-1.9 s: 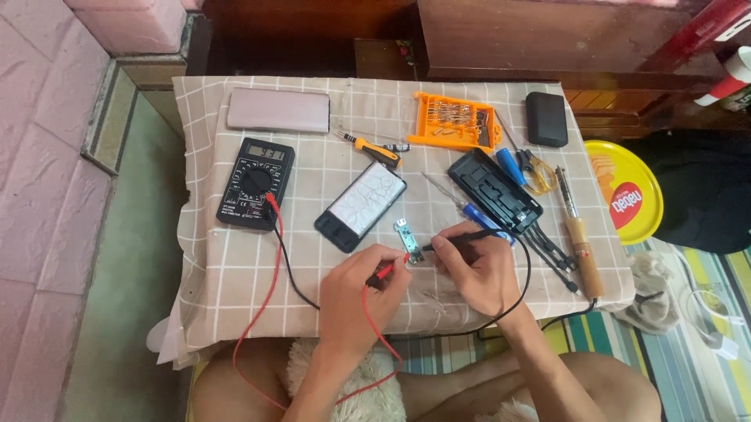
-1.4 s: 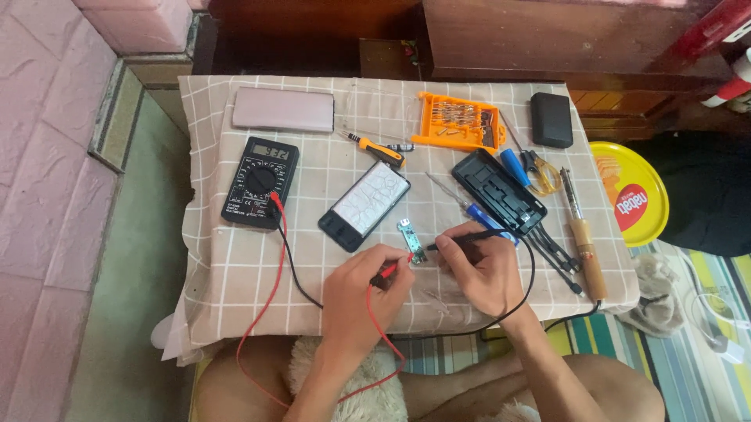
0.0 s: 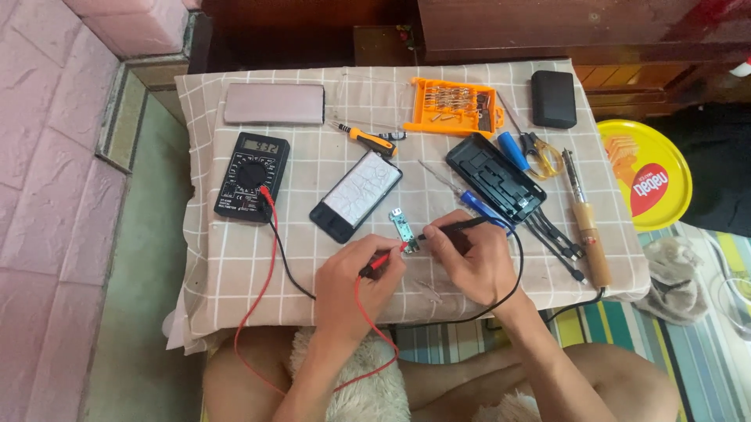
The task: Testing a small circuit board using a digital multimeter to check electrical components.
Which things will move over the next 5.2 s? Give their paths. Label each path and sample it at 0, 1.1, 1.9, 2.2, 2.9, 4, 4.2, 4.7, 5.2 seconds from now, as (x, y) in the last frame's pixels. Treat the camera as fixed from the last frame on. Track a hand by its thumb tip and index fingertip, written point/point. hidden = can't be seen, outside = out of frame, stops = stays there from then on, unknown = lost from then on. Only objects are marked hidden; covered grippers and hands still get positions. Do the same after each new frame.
left hand: (397, 249)/(401, 248) (391, 257)/(391, 248) (389, 250)/(397, 252) (390, 252)/(395, 250) (387, 254)/(395, 256) (388, 260)/(389, 254) (386, 260)/(389, 253) (385, 260)/(388, 252) (385, 252)/(391, 254)

